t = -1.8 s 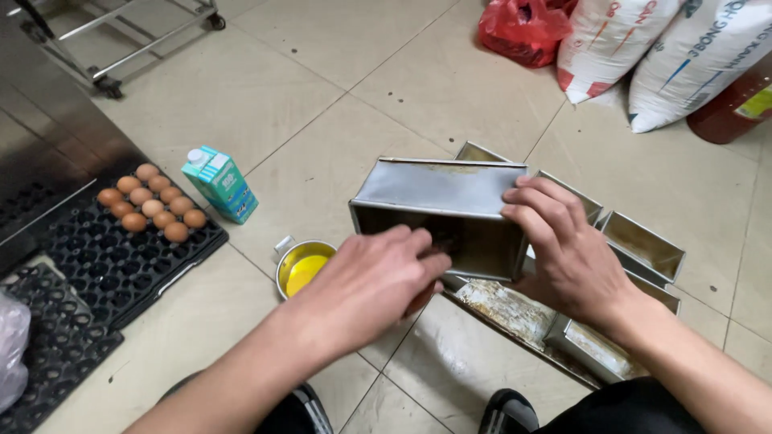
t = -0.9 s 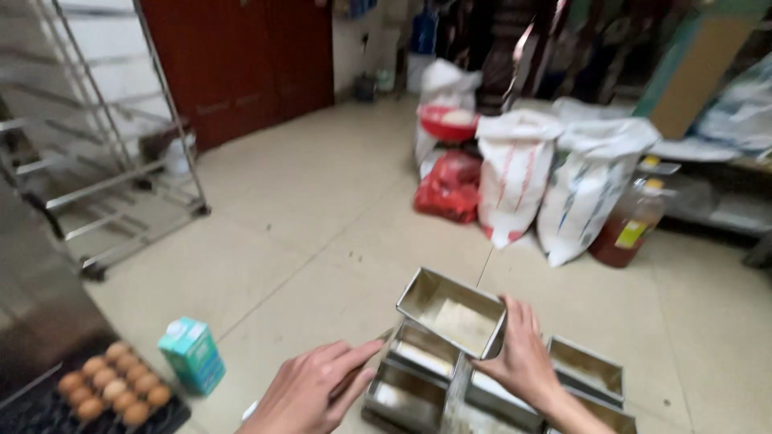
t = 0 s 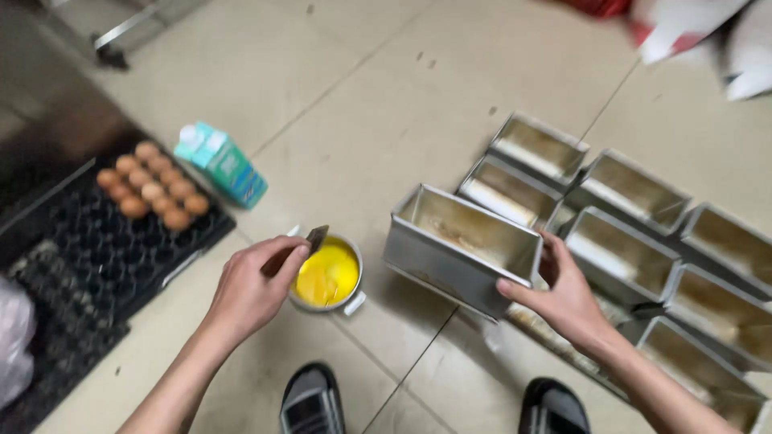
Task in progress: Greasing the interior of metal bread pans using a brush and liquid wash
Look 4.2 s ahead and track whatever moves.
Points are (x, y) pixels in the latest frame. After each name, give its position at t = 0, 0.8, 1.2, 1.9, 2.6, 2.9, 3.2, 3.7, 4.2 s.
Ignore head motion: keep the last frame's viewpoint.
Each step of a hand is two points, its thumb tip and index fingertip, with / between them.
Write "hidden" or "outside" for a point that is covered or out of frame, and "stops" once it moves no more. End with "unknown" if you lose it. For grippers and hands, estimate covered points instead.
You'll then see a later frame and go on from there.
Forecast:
wooden-handled pastry brush: (297, 251) (307, 279) (312, 301) (305, 296) (389, 366) (408, 333) (408, 329) (416, 361) (401, 316)
metal loaf pan: (463, 251) (421, 356) (423, 358) (415, 365) (417, 387) (410, 416) (412, 419) (412, 412) (419, 405)
left hand: (304, 254)/(308, 246) (319, 273)/(319, 278) (324, 298)/(323, 294) (311, 295)/(316, 287) (406, 367)/(414, 364) (419, 339)/(421, 341) (425, 335)/(421, 344) (426, 361)/(422, 376) (417, 315)/(419, 324)
right hand: (498, 293)/(539, 235) (450, 389)/(477, 330) (454, 389)/(478, 334) (443, 394)/(463, 333) (443, 424)/(452, 344) (453, 424)/(445, 359) (455, 424)/(446, 361) (460, 424)/(452, 354) (468, 408)/(454, 350)

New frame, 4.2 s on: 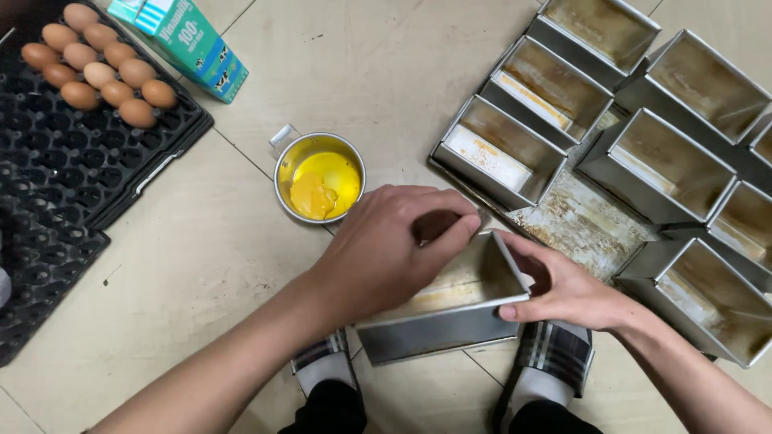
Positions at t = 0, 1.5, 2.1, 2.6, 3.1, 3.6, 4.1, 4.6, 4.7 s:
wooden-handled pastry brush: (442, 223) (447, 259) (452, 282) (350, 198) (320, 172) (289, 158) (388, 267) (435, 263) (431, 236)
metal loaf pan: (443, 301) (447, 320) (445, 327) (444, 287) (453, 265) (449, 263) (454, 272) (467, 309) (464, 311)
left hand: (469, 226)/(467, 233) (475, 265)/(459, 285) (479, 290)/(465, 306) (362, 196)/(368, 186) (332, 166)/(330, 172) (296, 172)/(300, 155) (411, 275)/(425, 258) (458, 271)/(456, 289) (464, 247)/(456, 261)
right hand: (508, 316)/(486, 238) (519, 334)/(486, 249) (515, 334)/(476, 253) (500, 310)/(505, 238) (500, 293)/(518, 229) (498, 291)/(511, 232) (513, 303)/(504, 228) (543, 322)/(504, 243) (542, 320)/(503, 243)

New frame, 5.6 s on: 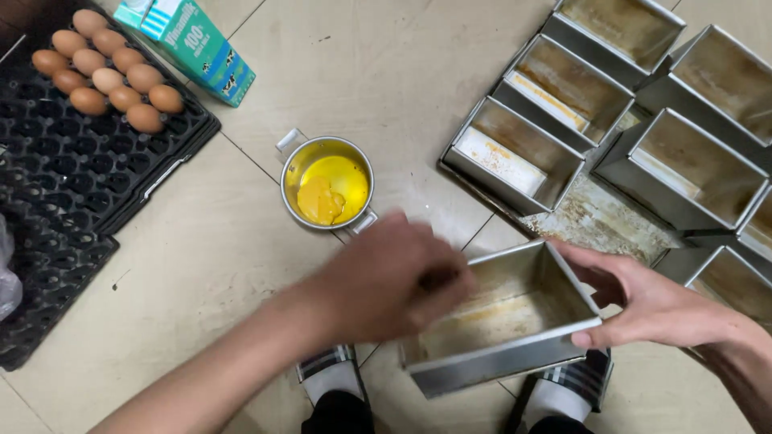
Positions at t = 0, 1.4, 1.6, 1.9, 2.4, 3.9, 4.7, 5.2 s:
wooden-handled pastry brush: (437, 280) (436, 304) (437, 317) (431, 312) (449, 325) (440, 305) (473, 263) (402, 241)
metal loaf pan: (501, 317) (492, 305) (486, 310) (475, 305) (487, 300) (473, 327) (460, 344) (502, 316)
left hand: (468, 288)/(452, 300) (450, 318)/(443, 315) (440, 324)/(431, 328) (429, 322)/(427, 325) (461, 329)/(455, 327) (463, 323)/(455, 336) (498, 281)/(500, 287) (447, 260)/(436, 276)
right hand: (580, 345)/(541, 249) (565, 339)/(540, 239) (548, 351)/(523, 240) (539, 350)/(515, 238) (542, 343)/(519, 238) (575, 331)/(532, 254) (561, 345)/(515, 266) (611, 324)/(564, 249)

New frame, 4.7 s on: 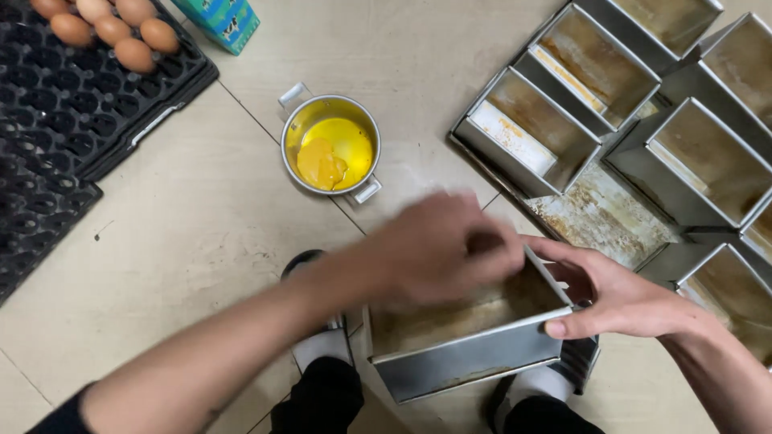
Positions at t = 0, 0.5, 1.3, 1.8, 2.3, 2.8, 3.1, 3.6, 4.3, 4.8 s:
wooden-handled pastry brush: (482, 244) (415, 215) (389, 183) (408, 213) (400, 149) (456, 91) (440, 85) (410, 73) (298, 85) (246, 90)
metal loaf pan: (468, 325) (515, 300) (610, 272) (593, 211) (614, 220) stops
metal loaf pan: (698, 165) (698, 165) (698, 165) (698, 165) (698, 165) (698, 165) (698, 165) (698, 165) (671, 154) outside
left hand: (510, 264)/(507, 271) (463, 239)/(447, 254) (412, 182)/(418, 192) (422, 218)/(423, 213) (401, 162)/(411, 148) (446, 89)/(450, 86) (467, 84)/(472, 75) (408, 79)/(414, 60) (287, 81)/(303, 79) (240, 86)/(257, 88)
right hand: (553, 331)/(510, 251) (604, 313)/(559, 237) (687, 328)/(674, 219) (612, 279)/(664, 209) (770, 238)/outside (749, 129)/(734, 125) (714, 107)/(661, 137) (750, 116)/outside (664, 218)/(748, 146) (756, 204)/outside

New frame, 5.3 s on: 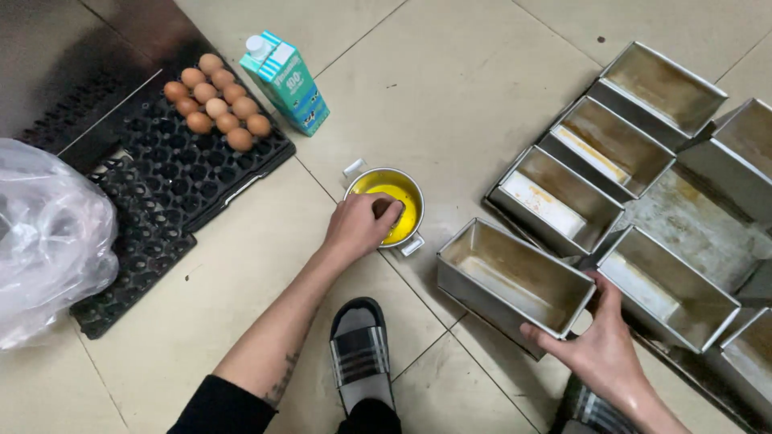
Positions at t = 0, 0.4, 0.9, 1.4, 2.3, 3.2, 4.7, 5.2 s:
wooden-handled pastry brush: (381, 209) (391, 215) (380, 223) (500, 298) (515, 306) (517, 312) (482, 287) (523, 313)
metal loaf pan: (515, 285) (511, 281) (509, 277) (487, 280) (494, 278) (502, 279) (513, 276) (506, 274)
left hand: (397, 206)/(391, 211) (404, 212)/(401, 218) (388, 220)/(387, 217) (498, 298)/(512, 296) (525, 302)/(519, 297) (529, 317)/(520, 323) (491, 284)/(494, 266) (510, 349)/(538, 325)
right hand: (525, 335)/(596, 275) (519, 329)/(594, 269) (518, 336)/(583, 282) (505, 356)/(565, 286) (505, 356)/(565, 293) (521, 357)/(585, 293) (517, 351)/(596, 293) (520, 353)/(591, 290)

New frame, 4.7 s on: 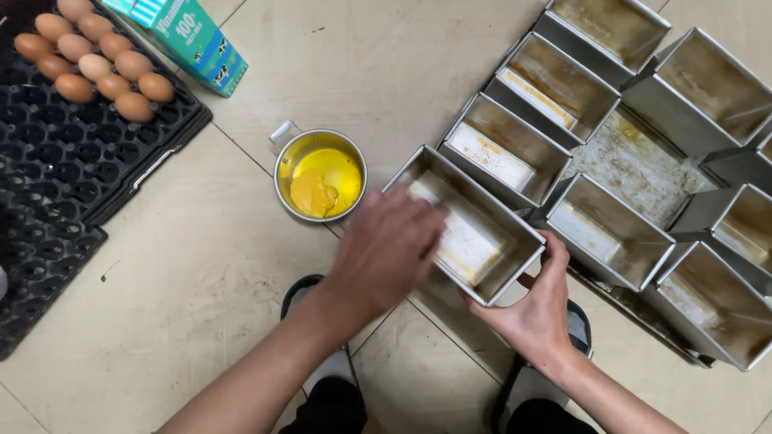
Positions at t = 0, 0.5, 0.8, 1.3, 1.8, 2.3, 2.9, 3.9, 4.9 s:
wooden-handled pastry brush: (429, 241) (473, 264) (444, 238) (411, 233) (410, 235) (455, 265) (405, 248) (438, 242) (436, 236)
metal loaf pan: (462, 224) (454, 223) (452, 222) (454, 223) (445, 228) (445, 222) (449, 236) (453, 213) (448, 221)
left hand: (438, 237)/(441, 217) (461, 303)/(489, 276) (429, 268)/(454, 233) (424, 218)/(428, 213) (422, 225)/(428, 223) (466, 273)/(477, 265) (423, 260)/(439, 255) (453, 251)/(452, 239) (448, 229)/(446, 229)
right hand: (471, 297)/(547, 230) (474, 299)/(542, 228) (468, 296)/(541, 228) (467, 298)/(531, 222) (464, 301)/(525, 220) (465, 284)/(528, 221) (473, 292)/(520, 220) (478, 286)/(543, 212) (469, 293)/(535, 223)

